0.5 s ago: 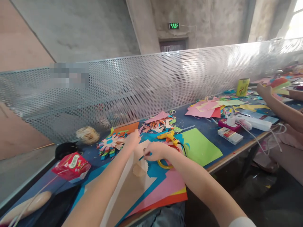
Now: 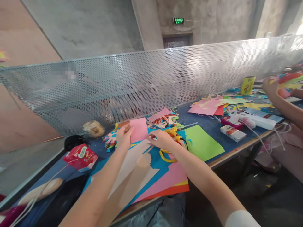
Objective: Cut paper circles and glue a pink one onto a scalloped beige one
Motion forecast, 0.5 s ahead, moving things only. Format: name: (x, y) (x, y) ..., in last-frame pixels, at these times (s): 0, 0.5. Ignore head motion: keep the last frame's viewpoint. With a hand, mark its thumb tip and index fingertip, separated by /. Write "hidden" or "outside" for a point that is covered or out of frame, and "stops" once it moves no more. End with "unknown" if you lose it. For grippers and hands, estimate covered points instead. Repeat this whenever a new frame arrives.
pink rectangular paper strip: (139, 129) (141, 137)
left hand: (134, 125)/(132, 124) (138, 136)/(136, 133)

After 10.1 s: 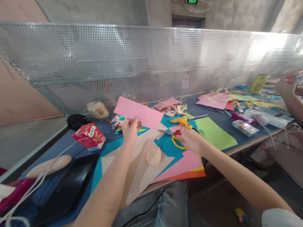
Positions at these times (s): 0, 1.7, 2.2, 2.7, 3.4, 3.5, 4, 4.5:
pink rectangular paper strip: (139, 113) (130, 108) (128, 108) (129, 109) (129, 111) (128, 111) (131, 111) (135, 111)
yellow-handled scissors: (176, 137) (154, 136) (155, 135) (155, 136) (154, 136) (154, 136) (155, 135) (156, 133)
left hand: (140, 115)/(133, 121) (132, 116)/(128, 115) (134, 116)/(131, 116) (135, 117)/(131, 116) (135, 117)/(131, 116) (135, 117)/(131, 116) (138, 116)/(132, 115) (141, 116)/(137, 115)
right hand: (180, 141)/(180, 135) (144, 137)/(157, 134) (145, 135)/(156, 132) (146, 137)/(156, 133) (145, 137)/(156, 134) (146, 137)/(156, 135) (147, 137)/(158, 134) (148, 134)/(159, 133)

